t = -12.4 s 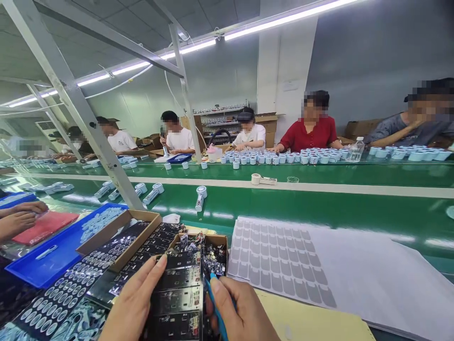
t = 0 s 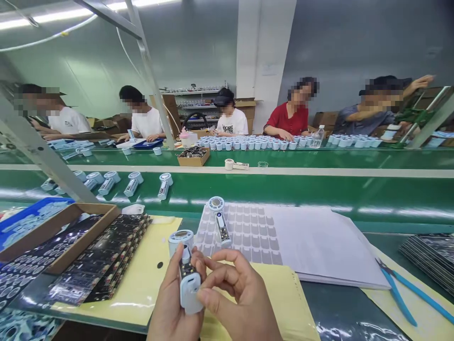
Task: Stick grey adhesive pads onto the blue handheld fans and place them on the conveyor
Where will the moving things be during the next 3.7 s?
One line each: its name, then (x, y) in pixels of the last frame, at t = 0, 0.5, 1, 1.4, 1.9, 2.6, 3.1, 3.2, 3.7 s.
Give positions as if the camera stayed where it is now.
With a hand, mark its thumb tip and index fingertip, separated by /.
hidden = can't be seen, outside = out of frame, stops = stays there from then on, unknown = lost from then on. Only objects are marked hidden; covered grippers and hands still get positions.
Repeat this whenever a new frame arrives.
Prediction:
light blue handheld fan: (186, 270) (180, 273) (185, 274) (172, 281) (185, 288) (181, 285) (187, 274) (192, 268) (199, 261)
left hand: (185, 253)/(195, 248) (182, 255)/(192, 251) (184, 263)/(189, 256) (185, 269)/(188, 266) (197, 279)/(203, 266) (196, 278)/(201, 267) (196, 260)/(199, 251) (188, 250)/(195, 244) (191, 244)/(203, 236)
right hand: (195, 300)/(210, 264) (189, 297)/(205, 269) (180, 313)/(200, 254) (234, 272)/(230, 263) (221, 298)/(220, 306) (215, 302)/(213, 310) (202, 299)/(205, 307) (199, 297)/(201, 303) (205, 287)/(206, 293)

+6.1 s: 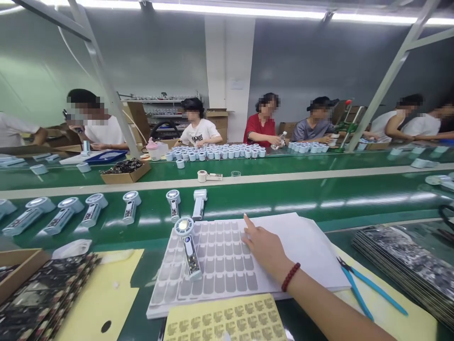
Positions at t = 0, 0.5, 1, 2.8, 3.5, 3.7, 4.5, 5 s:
light blue handheld fan: (173, 202) (178, 201) hidden (232, 297) (223, 287) (221, 284) (208, 226) (195, 199)
right hand: (249, 236)/(243, 217) (249, 238)/(244, 218) (242, 237)/(246, 219) (279, 293)/(281, 301) (265, 312)/(271, 318) (232, 317)/(239, 321) (249, 239)/(245, 234) (255, 253)/(245, 236)

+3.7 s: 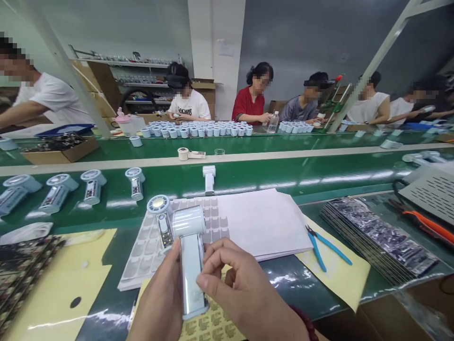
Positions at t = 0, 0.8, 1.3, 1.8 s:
light blue handheld fan: (191, 258) (180, 204) (174, 178) (174, 178)
light blue handheld fan: (135, 182) (135, 182) (135, 182) (136, 168)
left hand: (181, 242)/(191, 232) (191, 214)/(189, 199) (171, 172)/(169, 173) (148, 173)/(149, 177)
right hand: (199, 287)/(204, 290) (223, 215)/(221, 210) (232, 227)/(224, 213) (228, 225)/(227, 210)

